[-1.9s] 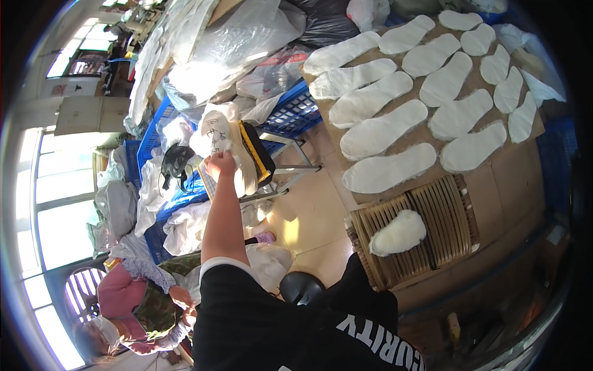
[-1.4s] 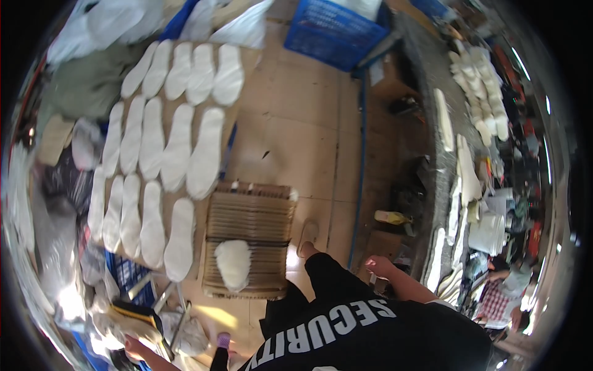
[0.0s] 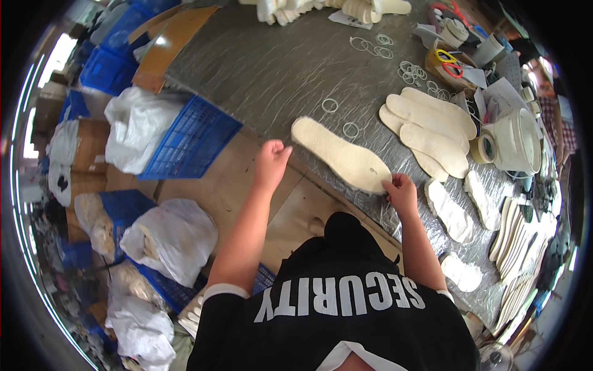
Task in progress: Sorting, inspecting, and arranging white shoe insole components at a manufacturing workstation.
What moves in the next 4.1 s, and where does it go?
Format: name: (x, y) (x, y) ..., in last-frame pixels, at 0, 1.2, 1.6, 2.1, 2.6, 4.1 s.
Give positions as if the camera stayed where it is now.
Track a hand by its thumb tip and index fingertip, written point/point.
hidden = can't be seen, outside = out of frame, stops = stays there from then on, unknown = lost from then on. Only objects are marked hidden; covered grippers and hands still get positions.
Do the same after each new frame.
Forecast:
fur-lined beige insole: (341, 156) (299, 114) (294, 110) (303, 139) (305, 127) (299, 113)
left hand: (288, 153)/(283, 151) (264, 98)/(262, 87) (274, 100)/(286, 81) (295, 133)/(301, 127) (297, 125)/(302, 119) (290, 94)/(286, 102)
right hand: (383, 183)/(387, 181) (316, 152)/(329, 136) (310, 146)/(317, 144) (315, 151)/(320, 148) (317, 136)/(321, 132) (305, 143)/(334, 112)

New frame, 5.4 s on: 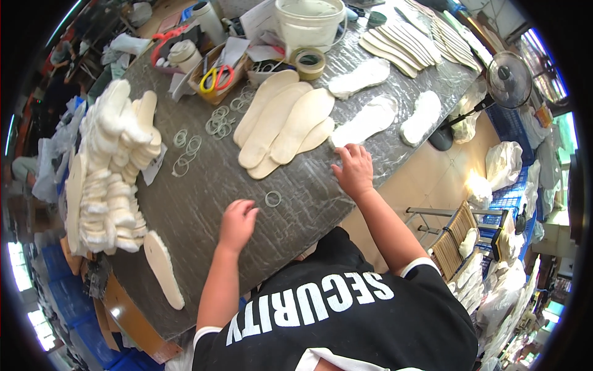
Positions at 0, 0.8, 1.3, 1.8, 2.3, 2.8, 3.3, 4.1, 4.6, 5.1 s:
beige felt insole marked 6: (302, 124) (321, 121) (317, 155) (330, 197) (320, 156) (352, 161) (355, 168) (335, 158) (355, 168) (354, 169)
white fur insole liner: (365, 122) (345, 169) (345, 174) (357, 158) (343, 179) (368, 162) (373, 161) (358, 163) (374, 150) (375, 151)
left hand: (252, 212)/(248, 206) (299, 141)/(295, 133) (307, 183)/(291, 167) (325, 235)/(310, 198) (314, 163)/(306, 170) (360, 196)/(340, 173) (361, 200)/(346, 178) (345, 183)/(325, 178) (348, 203)/(346, 174) (346, 204)/(347, 173)
right hand: (335, 168)/(335, 157) (324, 225)/(312, 217) (326, 219)/(320, 210) (345, 177)/(333, 178) (370, 147)/(369, 147) (370, 152)/(372, 151) (370, 153)/(371, 151) (374, 168)/(373, 150) (380, 160)/(381, 148) (378, 157)/(379, 154)

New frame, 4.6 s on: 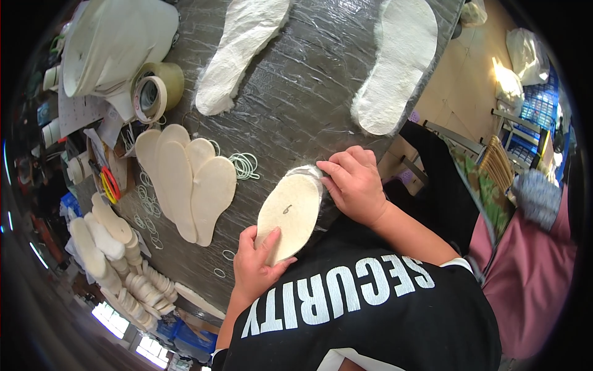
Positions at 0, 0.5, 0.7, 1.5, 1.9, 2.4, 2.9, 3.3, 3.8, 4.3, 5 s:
beige felt insole marked 6: (287, 218) (287, 217) (287, 215) (288, 212) (288, 210) (289, 210) (287, 208) (288, 208) (287, 213) (278, 226) (285, 215)
white fur insole liner: (309, 176) (312, 173) (312, 171) (320, 173) (317, 196) (317, 201) (315, 199) (317, 197) (281, 188) (258, 216) (261, 210)
left hand: (291, 262)/(277, 231) (291, 261)/(279, 228) (291, 261)/(281, 227) (293, 258)/(281, 224) (293, 257)/(281, 223) (291, 256)/(282, 223) (286, 250)/(280, 219) (286, 246)/(281, 217) (294, 249)/(283, 217) (267, 242)/(256, 232) (252, 226)/(252, 227)
right hand: (328, 180)/(321, 165) (324, 176)/(322, 173) (324, 177)/(323, 173) (336, 176)/(331, 165) (326, 239)/(316, 232) (320, 241)/(309, 230) (322, 243)/(313, 235) (322, 244)/(312, 236) (324, 228)/(312, 202) (322, 220)/(298, 187) (315, 229)/(288, 188)

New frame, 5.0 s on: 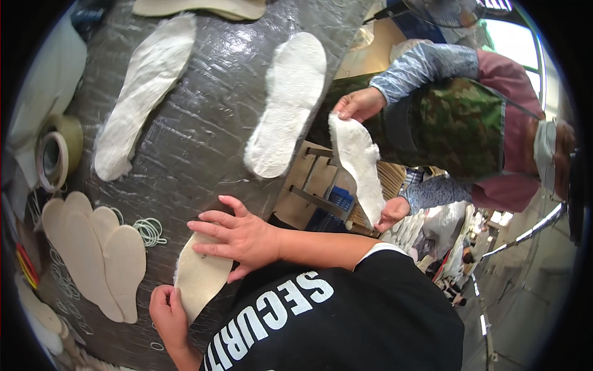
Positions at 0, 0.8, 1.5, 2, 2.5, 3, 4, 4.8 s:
beige felt insole marked 6: (202, 274) (194, 269) (200, 261) (201, 258) (198, 255) (191, 247) (204, 250) (207, 257)
left hand: (174, 293)/(173, 294) (171, 280)/(170, 285) (175, 271)/(173, 276) (171, 269)/(171, 276) (169, 266)/(167, 276) (153, 256)/(149, 266) (172, 263)/(168, 277) (187, 273)/(180, 276)
right hand: (235, 280)/(198, 247) (238, 303)/(222, 283) (251, 290)/(247, 272) (248, 291)/(244, 273) (242, 289)/(240, 271) (241, 288)/(238, 272) (247, 288)/(245, 270) (233, 290)/(208, 277)

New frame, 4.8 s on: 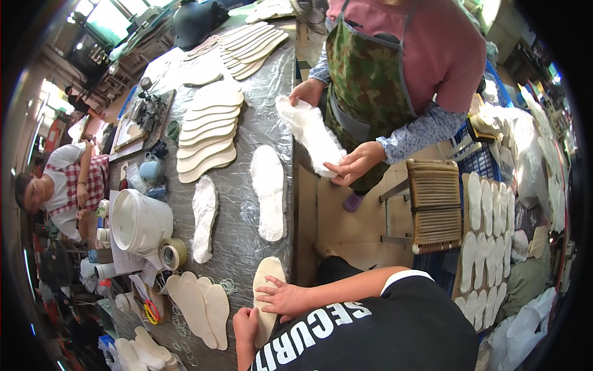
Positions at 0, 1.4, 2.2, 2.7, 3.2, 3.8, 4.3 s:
beige felt insole marked 6: (267, 299) (267, 302) (246, 320) (251, 306) (252, 314) stops
white fur insole liner: hidden (245, 335) (256, 319) (262, 324) (249, 329) stops
left hand: (256, 310)/(253, 314) (257, 349)/(247, 346) (252, 333)/(254, 331) (258, 340)/(258, 341) (256, 339)/(257, 338) stops
right hand: (286, 320)/(265, 309) (261, 344)/(251, 338) (259, 336)/(249, 333) (263, 334)/(250, 332) (254, 326)/(247, 323) stops

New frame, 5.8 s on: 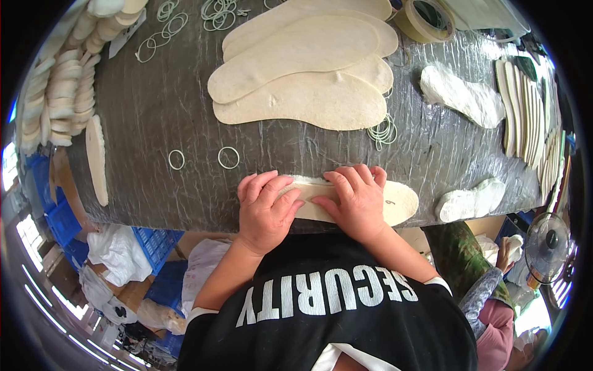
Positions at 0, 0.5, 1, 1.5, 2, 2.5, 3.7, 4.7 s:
beige felt insole marked 6: (326, 202) (328, 200) (346, 205) (358, 193) (356, 197) (325, 210) (326, 210) (322, 203)
white fur insole liner: (309, 180) (313, 180) (341, 188) (336, 190) (406, 172) (339, 212) (341, 227) (336, 223)
left hand: (298, 205)/(297, 193) (299, 205)/(302, 181) (306, 212)/(306, 196) (323, 217)/(322, 219) (321, 209)/(325, 205) (306, 228)/(312, 234) (305, 215)/(304, 211) (301, 216)/(298, 210)
right hand: (322, 201)/(331, 175) (322, 198)/(330, 181) (343, 233)/(348, 225) (345, 224)/(335, 213) (339, 235)/(341, 223) (360, 241)/(391, 221) (325, 205)/(326, 203) (331, 203)/(337, 193)

